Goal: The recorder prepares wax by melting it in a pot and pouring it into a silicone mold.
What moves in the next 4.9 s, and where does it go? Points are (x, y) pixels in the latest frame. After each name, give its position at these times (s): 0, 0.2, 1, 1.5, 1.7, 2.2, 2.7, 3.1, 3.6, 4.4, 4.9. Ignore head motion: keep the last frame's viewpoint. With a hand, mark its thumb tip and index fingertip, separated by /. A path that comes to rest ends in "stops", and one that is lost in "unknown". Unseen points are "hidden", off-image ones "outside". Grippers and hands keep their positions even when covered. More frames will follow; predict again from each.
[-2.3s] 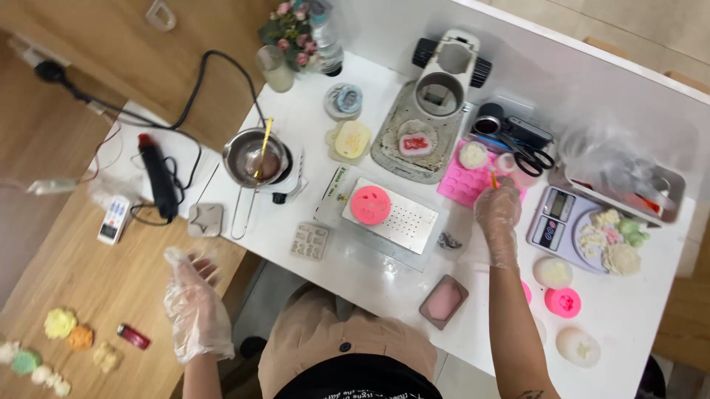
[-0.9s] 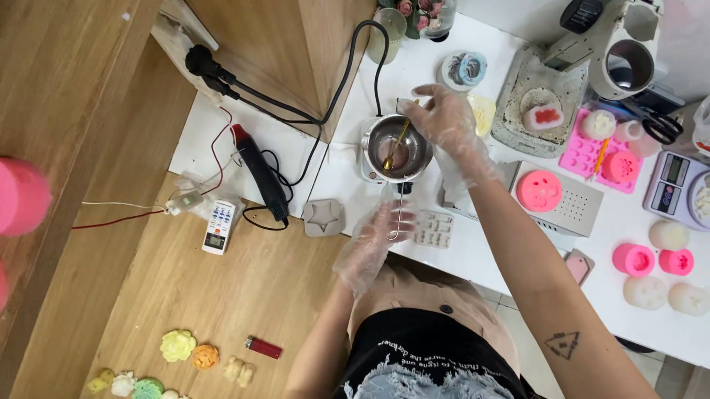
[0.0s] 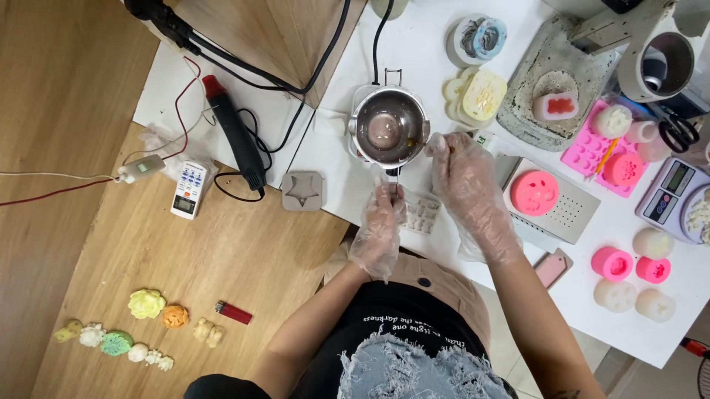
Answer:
gold spoon: (424, 144) (415, 156) (394, 159) (421, 145) (397, 156) (385, 160) (391, 165) (407, 156) (408, 157) (419, 133) (420, 132)
left hand: (383, 187)/(401, 195) (383, 181)/(403, 192) (384, 182)/(403, 193) (381, 180)/(399, 192) (380, 179)/(400, 191) (385, 170)/(401, 188) (384, 180)/(407, 197) (380, 178)/(396, 203) (381, 178)/(399, 198) (381, 181)/(400, 200) (384, 185)/(401, 200)
right hand: (438, 143)/(437, 149) (426, 158)/(422, 163) (410, 173)/(404, 174) (445, 155)/(429, 156) (421, 168)/(410, 168) (398, 178)/(393, 173) (403, 163)/(398, 165) (423, 151)/(418, 163) (429, 159)/(426, 164) (437, 102)/(435, 126) (431, 96)/(430, 129)

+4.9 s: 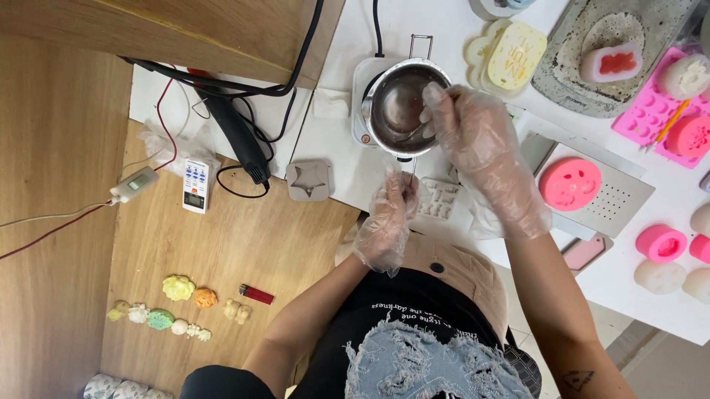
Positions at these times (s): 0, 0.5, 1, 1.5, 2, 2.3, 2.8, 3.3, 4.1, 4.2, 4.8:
steel melting pot: (408, 107) (407, 107) (409, 108) (409, 108) (406, 111) (404, 110) (410, 106) (408, 108) (398, 146) (402, 145) (377, 140)
gold spoon: (420, 127) (415, 127) (415, 128) (415, 128) (411, 128) (416, 130) (420, 131) (419, 129) (430, 148) (435, 145) (397, 135)
left hand: (395, 174)/(416, 188) (395, 175)/(416, 190) (396, 172)/(418, 188) (393, 170)/(415, 189) (393, 172)/(416, 189) (392, 173)/(410, 188) (399, 173)/(416, 184) (397, 170)/(418, 189) (374, 183)/(398, 204) (373, 182)/(396, 201) (345, 184)/(377, 189)
right hand: (427, 88)/(432, 123) (427, 94)/(440, 136) (429, 89)/(428, 121) (427, 95)/(426, 120) (425, 98)/(428, 124) (430, 95)/(429, 124) (439, 97)/(438, 123) (433, 91)/(433, 124) (446, 138)/(439, 123) (449, 147)/(455, 117) (558, 310)/(572, 284)

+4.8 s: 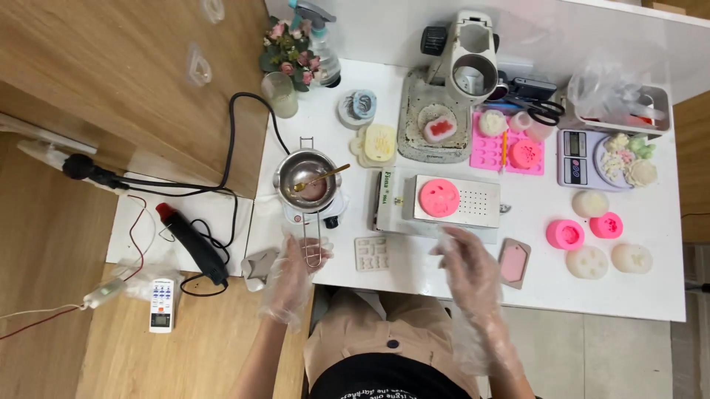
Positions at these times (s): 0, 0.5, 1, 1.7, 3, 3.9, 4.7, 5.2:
black heat gun with red nozzle: (193, 244) (193, 244) (194, 234) (162, 276) (306, 158) (262, 127) (253, 186) (253, 267)
left hand: (288, 239)/(316, 244) (244, 301)/(273, 289) (218, 244)/(198, 260) (141, 306)/(165, 291) (140, 319)/(94, 311) (174, 303)/(108, 307) (226, 278)/(214, 285) (267, 304)/(251, 298)
right hand: (445, 247)/(444, 229) (518, 168)/(516, 158) (435, 212)/(428, 196) (272, 283)/(245, 274) (266, 174)/(289, 136) (219, 139)/(225, 91) (208, 207)/(220, 185) (249, 298)/(223, 310)

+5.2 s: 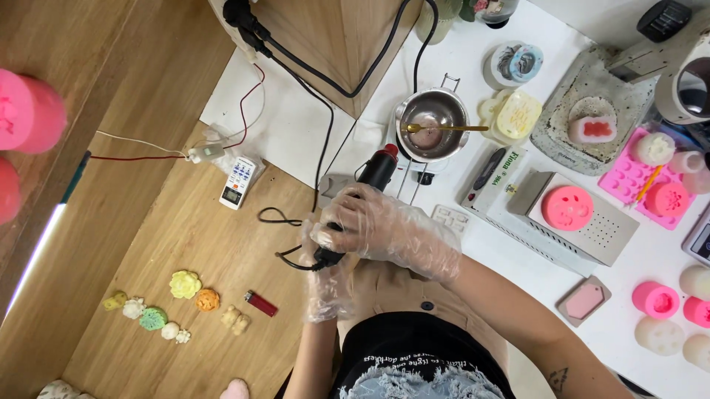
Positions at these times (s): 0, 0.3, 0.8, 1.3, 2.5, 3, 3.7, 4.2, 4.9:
steel melting pot: (433, 125) (437, 123) (444, 125) (443, 123) (426, 135) (465, 131) (478, 139) (460, 145) (451, 146)
black heat gun with red nozzle: (357, 204) (367, 192) (368, 192) (367, 185) (362, 191) (362, 197) (373, 197) (376, 175) (393, 156)
left hand: (340, 239)/(332, 226) (357, 244)/(355, 242) (352, 235)/(355, 226) (340, 261)/(341, 249) (375, 250)/(372, 237) (400, 241)/(399, 215) (406, 234)/(408, 213) (389, 251)/(385, 228) (382, 248)/(379, 229)
right hand: (343, 233)/(322, 234) (342, 239)/(321, 221) (341, 215)/(323, 210) (350, 212)/(322, 203) (337, 217)/(309, 207) (338, 223)/(312, 210) (348, 216)/(331, 205) (339, 200)/(344, 169) (348, 170)/(375, 136)

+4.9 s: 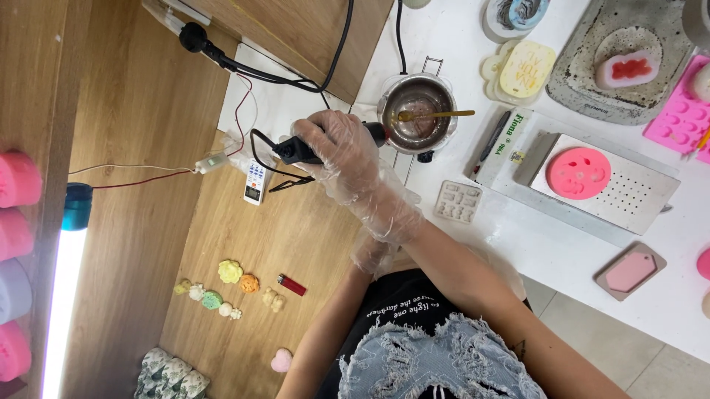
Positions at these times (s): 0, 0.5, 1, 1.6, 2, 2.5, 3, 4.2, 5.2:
steel melting pot: (418, 114) (415, 115) (416, 117) (419, 113) (421, 114) (422, 109) (404, 117) (399, 124) (399, 123)
black heat gun with red nozzle: (333, 142) (332, 139) (336, 145) (338, 146) (340, 148) (356, 158) (480, 188) (549, 131) (559, 121)
left hand: (396, 226)/(395, 207) (394, 226)/(392, 207) (398, 230)/(393, 210) (403, 232)/(397, 207) (403, 233)/(399, 208) (382, 217)/(392, 196) (379, 188)/(403, 202) (374, 194)/(395, 207) (371, 192)/(396, 209)
right hand: (297, 163)/(295, 129) (299, 154)/(300, 122) (300, 158)/(301, 127) (305, 160)/(304, 129) (307, 165)/(304, 131) (317, 174)/(317, 144) (462, 180)/(501, 188) (601, 100)/(598, 111) (621, 89)/(608, 99)

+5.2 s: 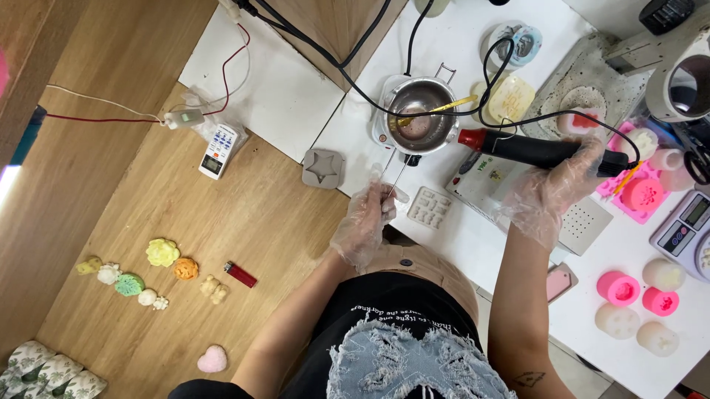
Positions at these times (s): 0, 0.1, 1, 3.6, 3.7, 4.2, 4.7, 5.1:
steel melting pot: (422, 115) (423, 116) (425, 115) (437, 113) (437, 112) (419, 118) (417, 148) (417, 139)
black heat gun with red nozzle: (541, 152) (541, 152) (546, 151) (542, 158) (566, 154) (550, 158) (551, 178) (544, 175)
left hand: (377, 177)/(394, 199) (377, 174)/(395, 199) (379, 175)/(398, 196) (384, 170)/(407, 185) (384, 169)/(404, 183) (387, 177)/(396, 184) (398, 204)/(411, 215) (395, 202)/(409, 215)
right hand: (597, 139)/(584, 145) (599, 140)/(584, 147) (604, 136)/(592, 140) (629, 130)/(597, 120) (641, 150)/(616, 140) (621, 140)/(628, 137) (628, 173)/(644, 175) (617, 165)/(629, 170)

